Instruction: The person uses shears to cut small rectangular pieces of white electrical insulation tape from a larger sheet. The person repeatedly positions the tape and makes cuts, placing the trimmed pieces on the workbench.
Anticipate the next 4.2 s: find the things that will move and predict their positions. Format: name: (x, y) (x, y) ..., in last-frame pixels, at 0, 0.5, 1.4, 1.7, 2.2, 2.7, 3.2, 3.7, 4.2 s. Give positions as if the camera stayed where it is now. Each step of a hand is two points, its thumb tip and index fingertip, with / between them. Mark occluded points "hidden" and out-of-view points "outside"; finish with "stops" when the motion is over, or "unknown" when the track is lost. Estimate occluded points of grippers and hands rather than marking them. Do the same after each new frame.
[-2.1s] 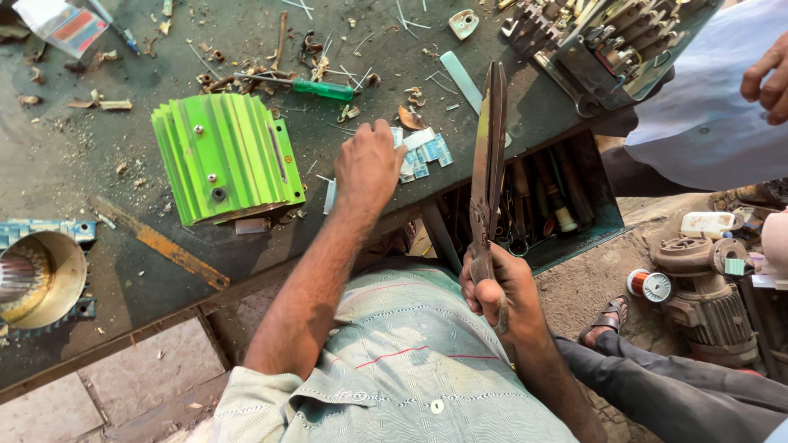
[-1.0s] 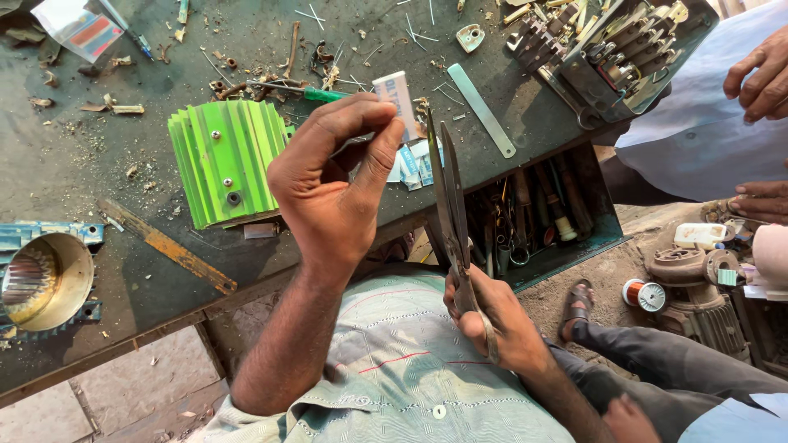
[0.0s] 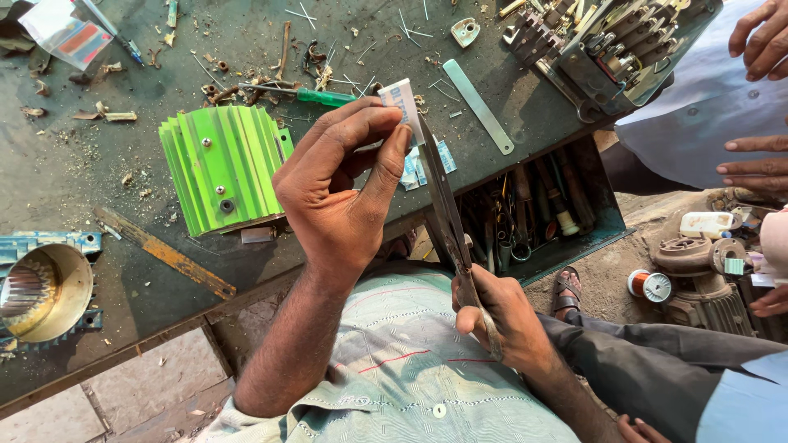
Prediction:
large metal shears: (453, 239) (453, 238) (454, 238) (455, 238) (455, 234) (455, 241) (435, 233) (419, 210) (420, 212)
white insulation piece with blue print: (401, 112) (402, 113) (414, 120) (410, 122) (417, 130) (418, 133) (370, 117) (332, 70) (346, 98)
left hand: (399, 134)/(391, 118) (403, 136)/(392, 118) (411, 144)/(403, 126) (409, 145)/(400, 119) (417, 155)/(405, 118) (417, 160)/(408, 122) (367, 149)/(346, 103) (336, 109)/(308, 64) (346, 133)/(323, 87)
right hand: (465, 327)/(462, 302) (456, 319)/(466, 306) (463, 328)/(461, 298) (458, 321)/(462, 302) (460, 326)/(458, 295) (452, 319)/(458, 302) (446, 328)/(451, 308) (432, 311)/(440, 287) (435, 306)/(449, 284)

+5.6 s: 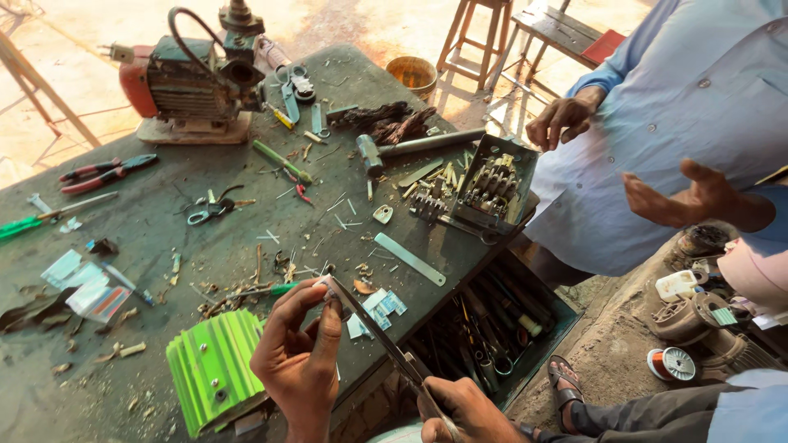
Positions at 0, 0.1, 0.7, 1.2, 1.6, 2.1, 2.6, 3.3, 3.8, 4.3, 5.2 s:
large metal shears: (401, 364) (403, 360) (402, 354) (409, 349) (413, 360) (415, 359) (418, 361) (417, 363) (413, 366) (415, 360) (445, 327)
white insulation piece with blue print: (329, 289) (331, 285) (335, 282) (342, 272) (344, 287) (347, 291) (348, 293) (351, 306) (356, 312) (361, 314) hidden
left hand: (332, 309)/(317, 287) (336, 306)/(322, 285) (337, 299)/(326, 280) (337, 290)/(329, 272) (341, 295)/(329, 277) (351, 306)/(336, 282) (351, 308)/(339, 284) (336, 290)/(341, 287) (345, 298)/(345, 293) (351, 302)/(348, 295) (338, 351)/(335, 352)
right hand: (420, 427)/(437, 417) (422, 428)/(436, 415) (418, 427)/(436, 414) (444, 418)/(446, 409) (441, 429)/(439, 418) (435, 428)/(437, 412) (434, 434)/(440, 414) (434, 435)/(440, 417) (434, 440)/(434, 419) (435, 435)/(438, 416) (450, 404)/(454, 397)

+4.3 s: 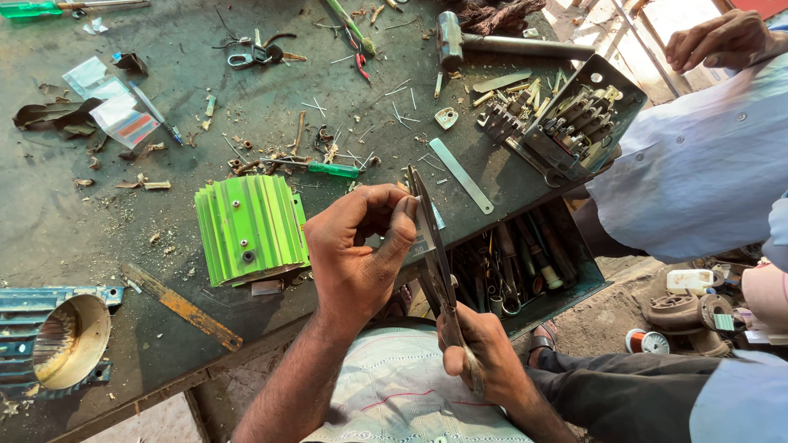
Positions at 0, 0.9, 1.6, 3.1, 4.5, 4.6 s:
large metal shears: (443, 284) (479, 259) (460, 274) (455, 278) (449, 289) (449, 289)
plain white insulation piece: (386, 229) (386, 229) (386, 224) (386, 187) (399, 174) (399, 174)
left hand: (412, 209)/(407, 200) (353, 249)/(349, 249) (384, 225)/(373, 222) (384, 202)/(378, 186) (402, 194)/(394, 174) (400, 194)/(394, 175)
right hand: (454, 364)/(449, 341) (465, 334)/(467, 328) (467, 344)/(456, 333) (467, 345)/(455, 336) (460, 368)/(456, 343) (457, 365)/(455, 344)

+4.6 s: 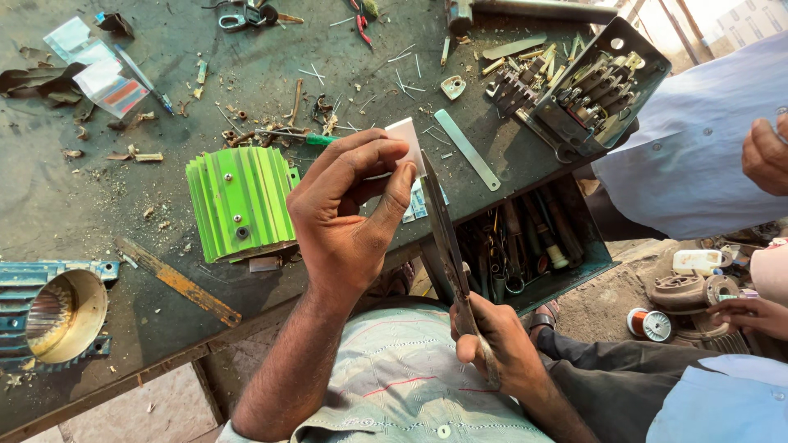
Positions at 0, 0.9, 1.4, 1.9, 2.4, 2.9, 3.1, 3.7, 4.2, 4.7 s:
plain white insulation piece: (406, 146) (409, 154) (417, 158) (413, 160) (418, 167) (426, 175) (426, 177) (426, 182) (430, 196) (429, 199)
left hand: (405, 169)/(399, 147) (411, 174)/(402, 150) (417, 182)/(412, 157) (412, 183)/(408, 156) (417, 194)/(411, 164) (422, 200)/(419, 171) (422, 201)/(420, 172) (413, 165)/(413, 159) (417, 179)/(419, 173) (418, 181)/(415, 173)
right hand: (460, 351)/(457, 327) (464, 354)/(457, 329) (460, 352)/(459, 322) (450, 342)/(455, 325) (449, 346)/(455, 323) (457, 351)/(457, 321) (453, 348)/(456, 321) (454, 347)/(456, 325) (442, 346)/(454, 322) (452, 345)/(457, 320)

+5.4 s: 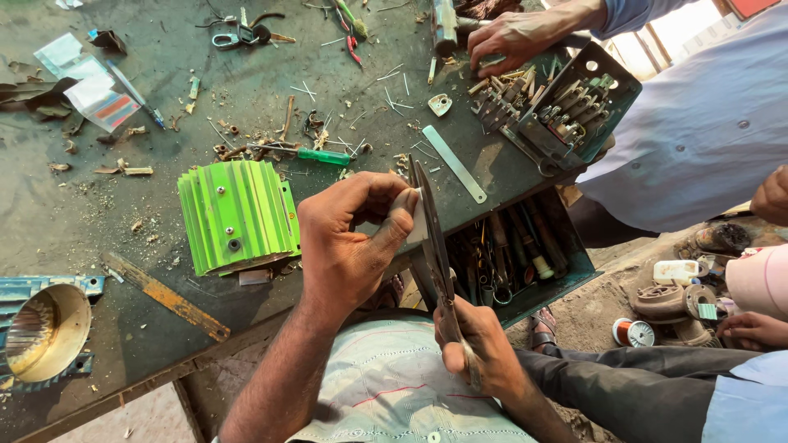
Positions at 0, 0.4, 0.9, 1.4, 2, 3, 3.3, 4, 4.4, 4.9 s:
large metal shears: (442, 276) (439, 276) (486, 247) (483, 251) (471, 256) (459, 272) (456, 275) (453, 271) stops
plain white insulation piece: (417, 217) (412, 217) (359, 235) hidden hidden hidden hidden hidden hidden hidden
white insulation piece with blue print: hidden hidden (387, 218) (387, 218) (391, 206) (419, 146) (420, 147) (421, 155) (418, 151) (425, 165)
left hand: (411, 200)/(408, 193) (405, 201)/(402, 194) (362, 220)/(357, 221) (387, 221)/(370, 211) (395, 206)/(388, 192) (414, 167)/(410, 142) (415, 167)/(411, 141) (417, 175)/(415, 143) (414, 172)/(413, 139) (417, 192)/(421, 154)
right hand: (443, 355)/(444, 331) (443, 356)/(446, 335) (472, 318)/(468, 313) (462, 325)/(466, 320) (468, 327)/(458, 319) (479, 356)/(457, 334) (478, 362)/(459, 338) (455, 355)/(458, 336) (448, 349)/(457, 337) (447, 348)/(449, 329)

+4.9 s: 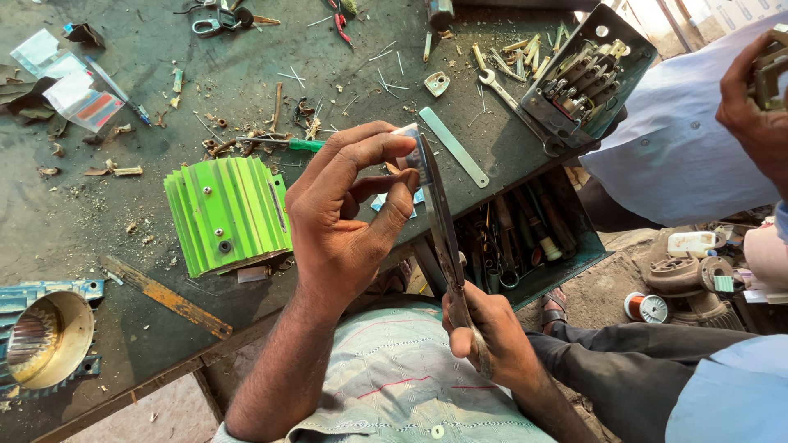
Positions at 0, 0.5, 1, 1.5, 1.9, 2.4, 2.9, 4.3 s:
large metal shears: (449, 255) (450, 255) (450, 252) (452, 250) (450, 252) (446, 255) (449, 254) (474, 241)
white insulation piece with blue print: (411, 154) (413, 154) (413, 157) (421, 167) (416, 171) (420, 190) (424, 196) (322, 241)
left hand: (405, 182)/(406, 142) (409, 180)/(410, 142) (408, 181)/(408, 145) (414, 189)/(417, 152) (399, 167)/(387, 140) (407, 164)/(405, 166) (415, 174)/(407, 168) (390, 207)/(374, 196)
right hand: (447, 340)/(451, 317) (443, 336)/(454, 315) (447, 342)/(454, 315) (450, 341)/(452, 312) (450, 341)/(452, 315) (452, 354)/(448, 317) (438, 335)/(452, 317) (470, 314)/(462, 304)

